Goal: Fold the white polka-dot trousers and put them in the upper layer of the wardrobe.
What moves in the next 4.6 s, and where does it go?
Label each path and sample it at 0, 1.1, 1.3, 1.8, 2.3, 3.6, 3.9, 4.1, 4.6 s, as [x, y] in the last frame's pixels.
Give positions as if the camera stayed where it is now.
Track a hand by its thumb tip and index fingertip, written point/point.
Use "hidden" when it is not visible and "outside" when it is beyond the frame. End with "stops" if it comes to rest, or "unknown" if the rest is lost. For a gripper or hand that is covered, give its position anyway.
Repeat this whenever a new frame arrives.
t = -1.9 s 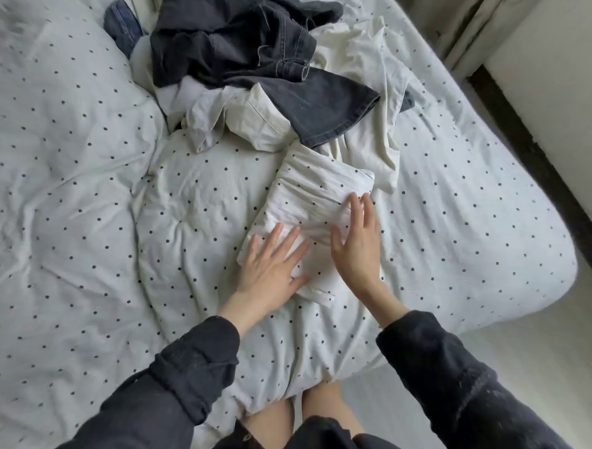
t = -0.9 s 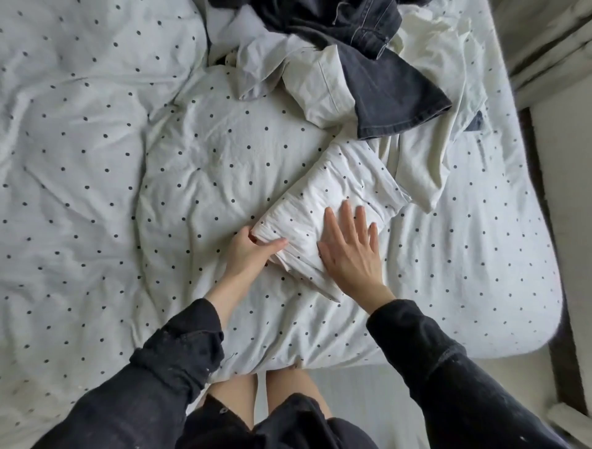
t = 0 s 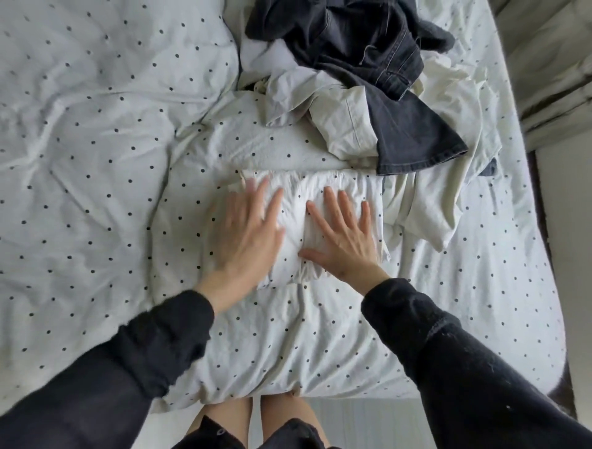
white polka-dot trousers: [305, 225] [301, 195] [304, 202] [303, 201] [362, 305] hidden hidden hidden hidden
left hand: [280, 227]/[273, 188] [285, 240]/[281, 182] [264, 222]/[282, 186] [263, 224]/[282, 189] [287, 285]/[344, 268] unknown
right hand: [300, 249]/[311, 197] [328, 235]/[318, 181] [317, 250]/[320, 192] [331, 209]/[321, 191] [382, 345]/[395, 303] unknown

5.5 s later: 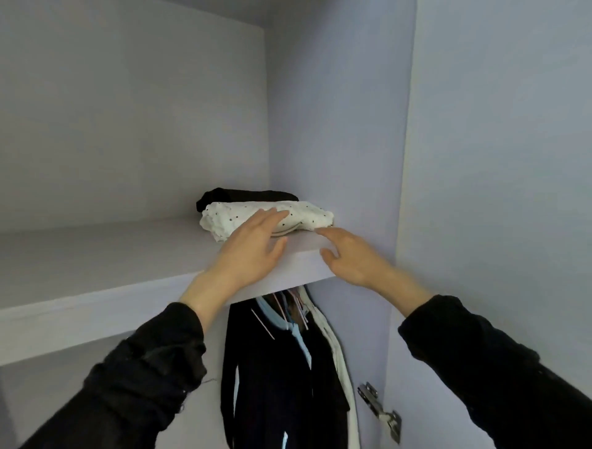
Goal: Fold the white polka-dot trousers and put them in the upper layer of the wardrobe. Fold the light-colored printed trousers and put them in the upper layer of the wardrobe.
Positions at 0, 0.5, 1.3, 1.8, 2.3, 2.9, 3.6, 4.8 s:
left hand: [286, 236]/[286, 205] outside unknown
right hand: [322, 248]/[315, 224] outside unknown

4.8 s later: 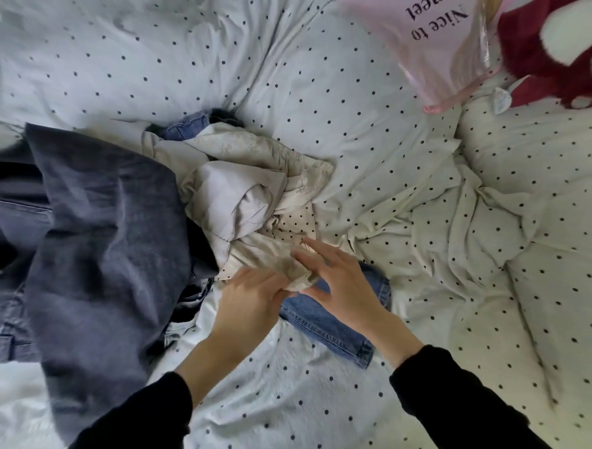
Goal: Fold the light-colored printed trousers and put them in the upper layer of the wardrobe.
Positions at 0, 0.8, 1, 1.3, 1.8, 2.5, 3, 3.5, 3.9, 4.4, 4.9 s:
light-colored printed trousers: [265, 255] [479, 281] [554, 276] outside [517, 241] outside outside outside outside outside outside
left hand: [287, 284]/[286, 290] [436, 268]/[428, 265] [524, 286]/[529, 289] outside [478, 250]/[475, 238] outside outside outside outside outside [565, 248]/[557, 243]
right hand: [296, 283]/[290, 249] outside outside outside outside outside outside outside outside outside outside

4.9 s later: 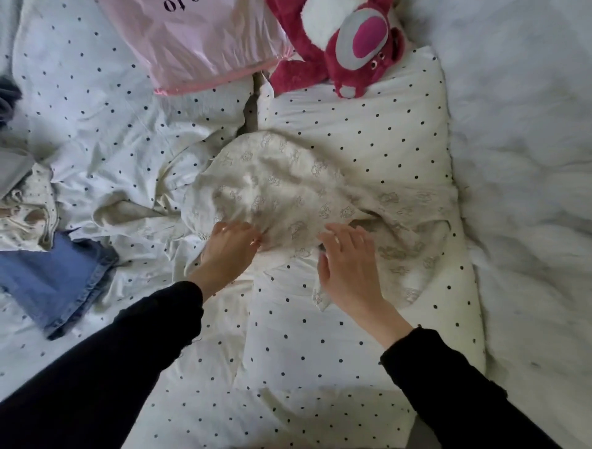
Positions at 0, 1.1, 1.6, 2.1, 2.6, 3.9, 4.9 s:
light-colored printed trousers: [296, 213] [279, 204] [248, 188] hidden hidden hidden hidden
left hand: [260, 241]/[261, 236] [220, 235]/[223, 213] [78, 56]/[126, 36] unknown
right hand: [324, 250]/[321, 238] [290, 232]/[297, 221] [364, 127]/[373, 136] unknown

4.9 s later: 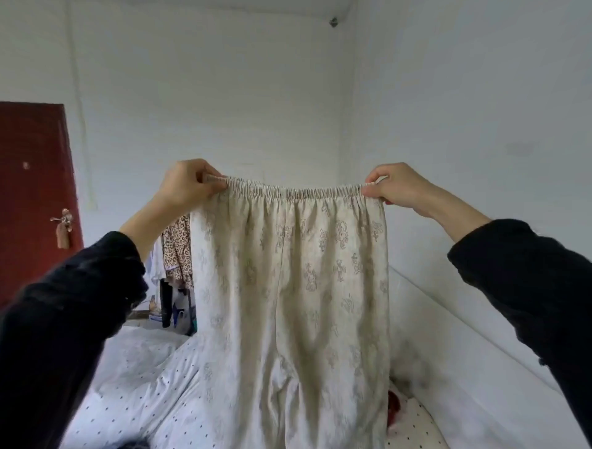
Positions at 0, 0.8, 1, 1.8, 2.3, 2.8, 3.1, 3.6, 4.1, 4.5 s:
light-colored printed trousers: [290, 333] [177, 272] [110, 247] outside outside outside outside outside outside outside
left hand: [224, 183]/[221, 181] [55, 98]/[43, 90] outside [330, 360]/[329, 357] [384, 403]/[383, 380] outside outside outside outside outside
right hand: [359, 190]/[364, 189] [220, 136]/[218, 132] [187, 83]/[187, 82] [420, 424]/[423, 422] [458, 446]/[458, 442] outside outside outside outside outside

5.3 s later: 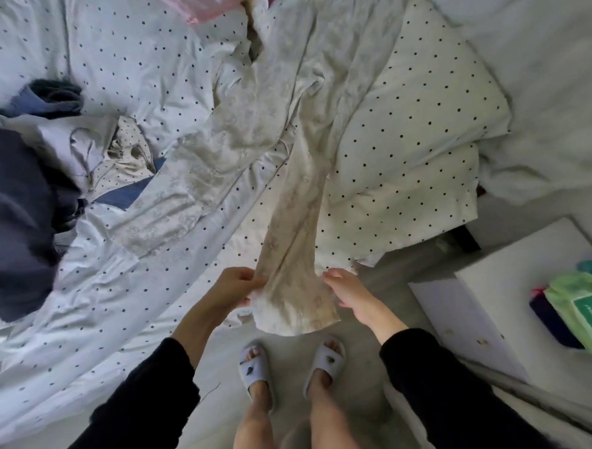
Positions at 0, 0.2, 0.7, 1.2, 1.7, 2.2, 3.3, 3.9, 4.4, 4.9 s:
light-colored printed trousers: [282, 139] [272, 148] [258, 176] [265, 169] [244, 179] [251, 179] [249, 151] [195, 151] [203, 169] [229, 182]
left hand: [267, 278]/[266, 285] [241, 290]/[241, 297] [210, 284]/[211, 280] [220, 297]/[217, 301] [205, 308]/[210, 305] [202, 319]/[203, 320] [116, 229]/[116, 239] [96, 237]/[99, 233] [86, 246]/[85, 250] [195, 291]/[205, 280]
right hand: [323, 272]/[326, 274] [300, 286]/[306, 283] [270, 289]/[267, 300] [287, 319]/[285, 323] [286, 333]/[285, 342] [287, 357]/[286, 367] [161, 242]/[161, 255] [151, 258]/[152, 265] [155, 289]/[167, 283] [232, 295]/[227, 291]

